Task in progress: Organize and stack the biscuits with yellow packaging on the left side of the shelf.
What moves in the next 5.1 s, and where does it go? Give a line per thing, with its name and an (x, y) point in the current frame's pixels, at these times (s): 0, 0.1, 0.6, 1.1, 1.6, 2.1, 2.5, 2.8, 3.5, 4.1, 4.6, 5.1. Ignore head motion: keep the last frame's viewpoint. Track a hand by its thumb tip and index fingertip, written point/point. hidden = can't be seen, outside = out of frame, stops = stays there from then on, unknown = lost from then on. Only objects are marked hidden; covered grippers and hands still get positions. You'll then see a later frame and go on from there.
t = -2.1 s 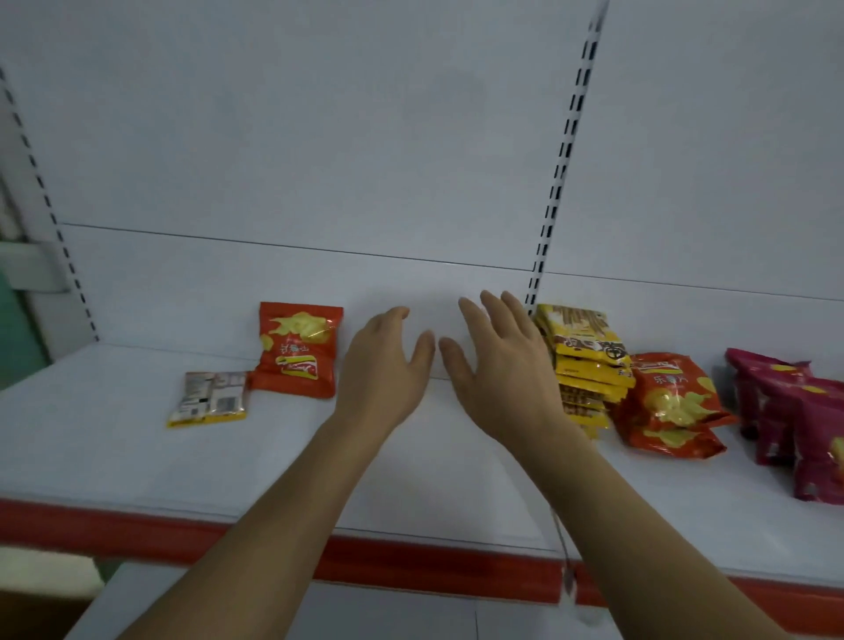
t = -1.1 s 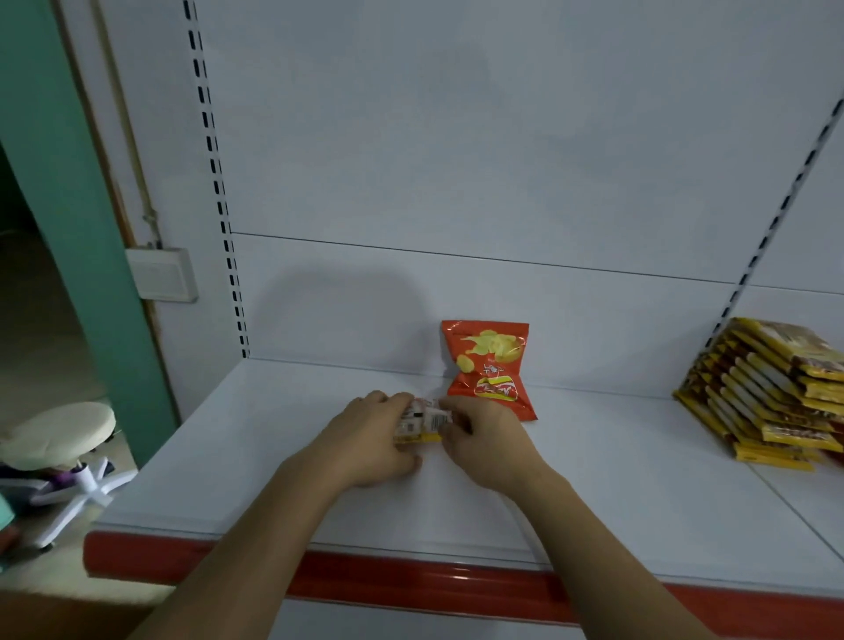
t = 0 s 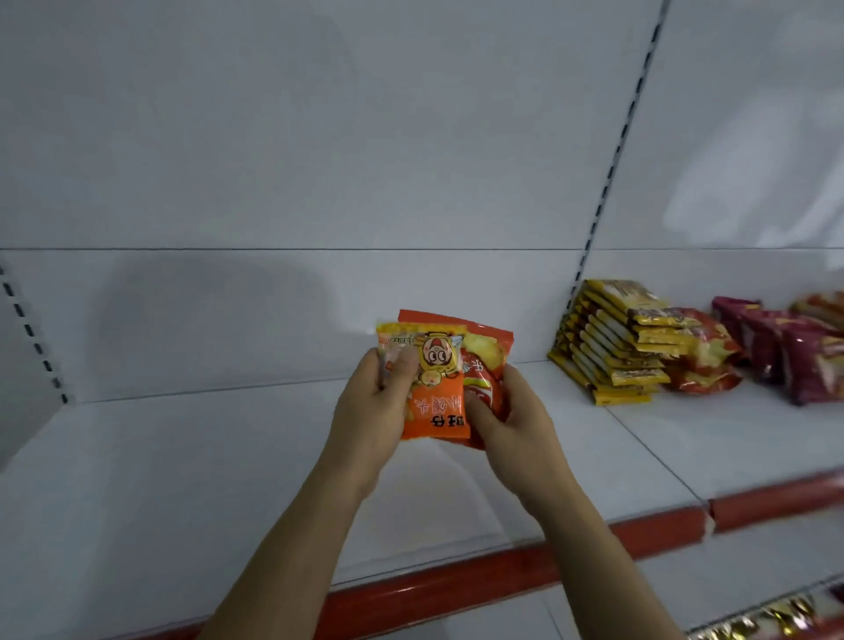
red potato chip bag: (477, 372) (538, 382) outside (776, 310) (735, 323) stops
small orange and yellow snack packet: (426, 380) (484, 383) (784, 423) (762, 358) (747, 322) outside outside outside outside outside hidden hidden
left hand: (408, 342)/(418, 343) (464, 343)/(472, 348) (768, 378)/(761, 382) (746, 331)/(732, 340) (739, 295)/(721, 302) outside outside outside outside outside (800, 389)/(747, 368) (656, 299)/(609, 293)
right hand: (462, 389)/(467, 363) (522, 390)/(523, 368) (841, 427)/outside (796, 307)/(795, 272) (738, 297)/(731, 278) outside outside outside outside outside (832, 383)/(757, 334) (671, 302)/(667, 303)

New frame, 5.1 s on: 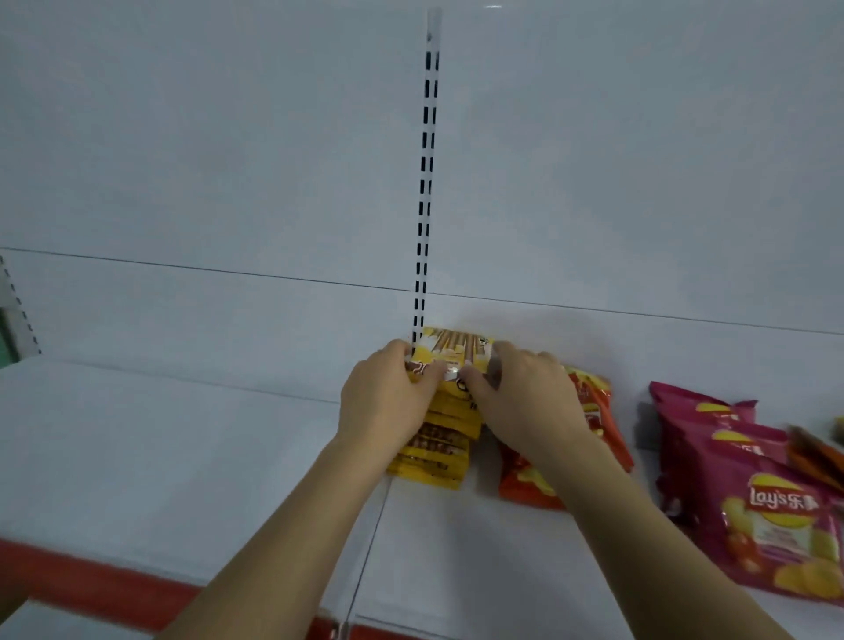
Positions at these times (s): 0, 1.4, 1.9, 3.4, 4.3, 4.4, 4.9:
bunch of yellow biscuit packets: (450, 366) (422, 343) (370, 331) (356, 378) (364, 373) (363, 373) (367, 363)
left hand: (442, 356)/(410, 342) (385, 326)/(387, 325) (342, 312)/(350, 309) (321, 308)/(353, 334) (338, 339)/(350, 337) (335, 337)/(345, 339) (327, 316)/(350, 330)
right hand: (467, 364)/(493, 368) (453, 362)/(473, 389) (486, 309)/(491, 332) (363, 354)/(353, 334) (456, 363)/(484, 370) (470, 355)/(491, 352) (385, 353)/(396, 342)

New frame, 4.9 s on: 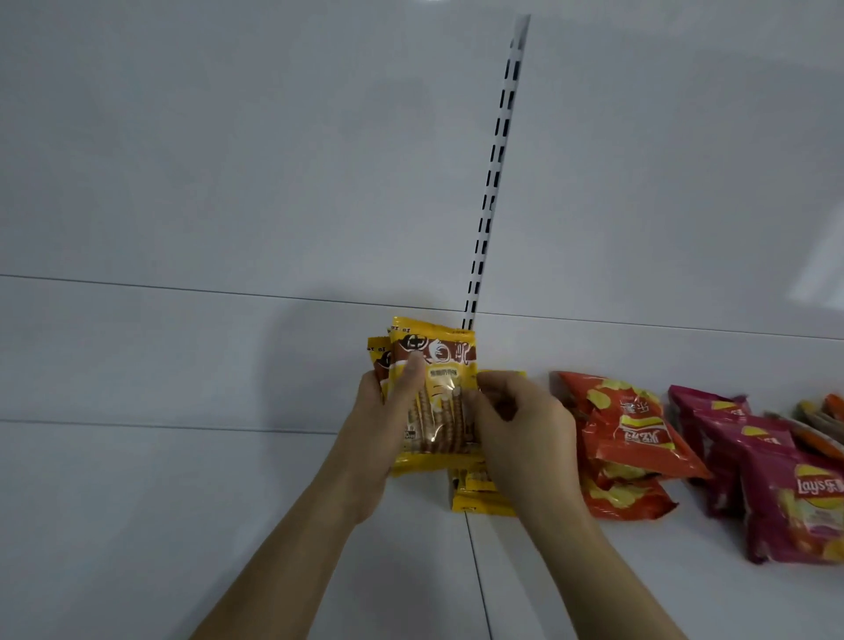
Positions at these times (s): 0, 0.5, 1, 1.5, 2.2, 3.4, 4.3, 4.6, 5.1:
bunch of yellow biscuit packets: (431, 395) (417, 404) (400, 407) (424, 415) (406, 417) (151, 476) (69, 453) outside outside
left hand: (421, 352)/(418, 361) (418, 390)/(403, 375) (403, 397)/(376, 382) (438, 398)/(401, 378) (410, 401)/(384, 385) (103, 531)/(91, 430) outside/(23, 413) outside outside
right hand: (472, 386)/(475, 372) (482, 405)/(531, 425) (533, 345)/(550, 356) (466, 389)/(472, 392) (502, 400)/(535, 415) (126, 542)/(124, 450) outside/(13, 422) outside outside

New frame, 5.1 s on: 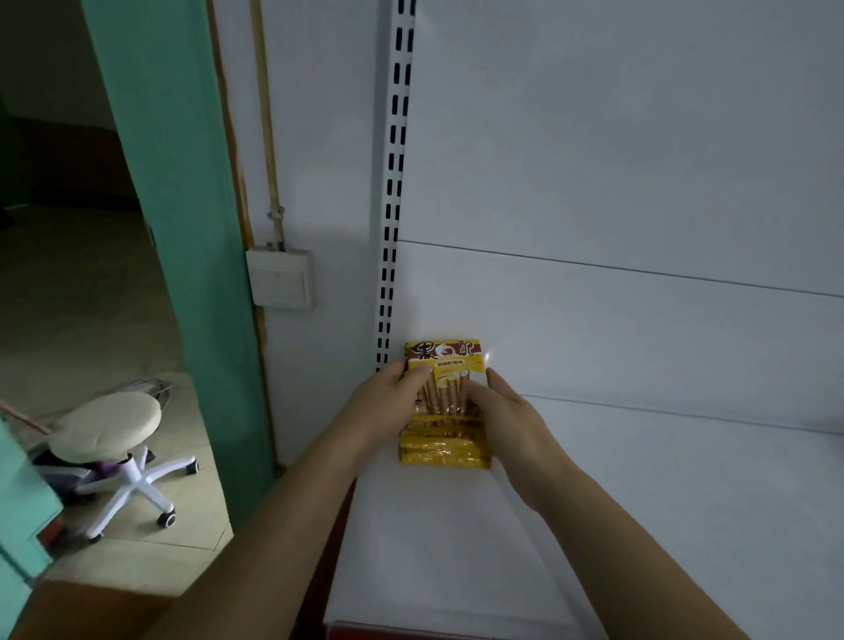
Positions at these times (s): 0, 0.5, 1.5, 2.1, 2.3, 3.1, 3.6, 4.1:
bunch of yellow biscuit packets: (444, 401) (438, 392) (443, 374) stops
left hand: (432, 360)/(444, 374) (424, 372)/(442, 366) (448, 343)/(421, 332) outside/(820, 380) outside outside outside outside
right hand: (468, 383)/(449, 380) (455, 386)/(439, 374) (507, 372)/(529, 350) outside outside outside outside outside

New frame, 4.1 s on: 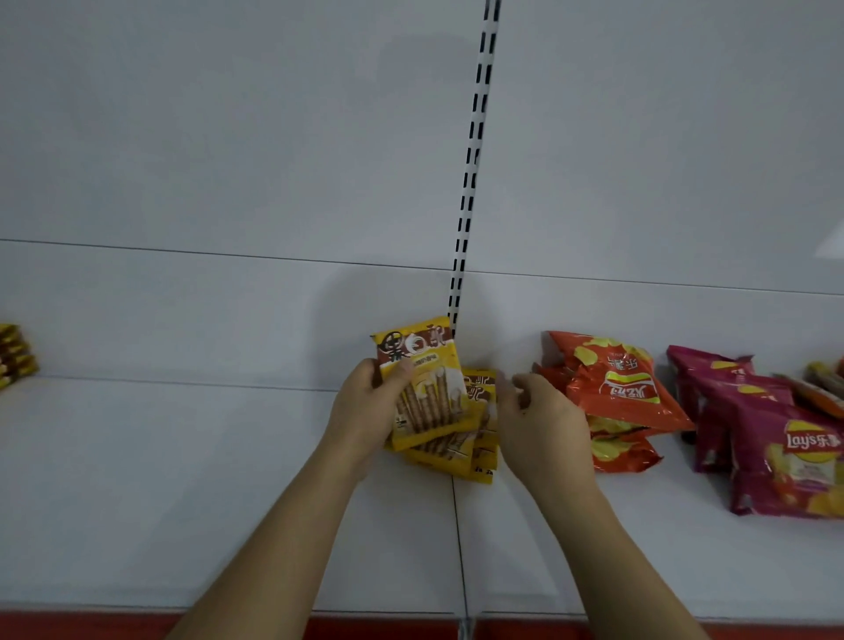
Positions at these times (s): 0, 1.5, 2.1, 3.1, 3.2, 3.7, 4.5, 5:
bunch of yellow biscuit packets: (426, 387) (388, 398) (429, 385) (412, 382) (416, 390) (373, 392) (411, 431) (387, 425)
left hand: (407, 358)/(410, 366) (373, 359)/(369, 368) (387, 333)/(398, 363) (383, 347)/(376, 365) (390, 343)/(383, 365) (374, 372)/(353, 367) (418, 423)/(386, 368) (385, 469)/(368, 383)
right hand: (506, 378)/(504, 391) (462, 400)/(480, 416) (464, 380)/(470, 390) (478, 362)/(481, 384) (451, 384)/(459, 405) (450, 433)/(485, 442) (376, 374)/(363, 320) (396, 464)/(383, 396)

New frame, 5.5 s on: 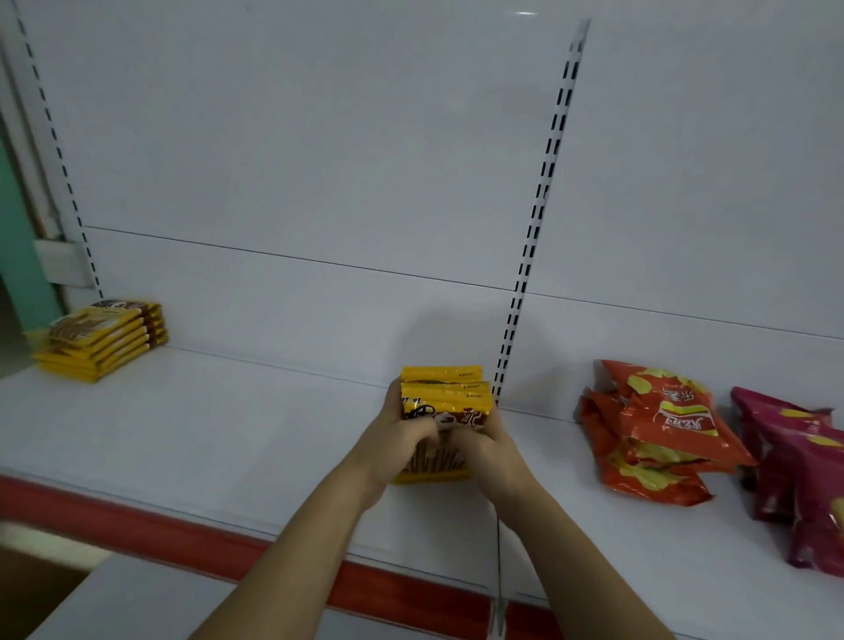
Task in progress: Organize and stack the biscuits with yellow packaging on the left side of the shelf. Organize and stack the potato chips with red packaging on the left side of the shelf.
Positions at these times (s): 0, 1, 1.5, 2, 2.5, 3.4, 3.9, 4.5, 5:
red potato chip bag: (677, 416) (677, 416) (677, 416) (677, 416) (677, 416) (677, 416) (677, 416) (665, 392) (673, 382)
bunch of yellow biscuit packets: (100, 338) (100, 338) (127, 347) (167, 355) (210, 356) (210, 356) hidden hidden hidden
bunch of yellow biscuit packets: (443, 422) (75, 374) (138, 338) (115, 337) (117, 339) hidden hidden hidden hidden
left hand: (434, 438)/(438, 395) (65, 338)/(87, 343) (84, 310)/(72, 314) (99, 322)/(109, 330) (86, 293)/(92, 269) (438, 451)/(442, 368) (640, 409)/(617, 375) (668, 361)/(649, 380) (624, 374)/(555, 354)
right hand: (446, 440)/(442, 396) (124, 362)/(122, 358) (171, 328)/(179, 343) (150, 330)/(165, 334) (125, 312)/(171, 291) (449, 490)/(534, 445) (689, 439)/(737, 416) (716, 412)/(730, 382) (749, 383)/(750, 379)

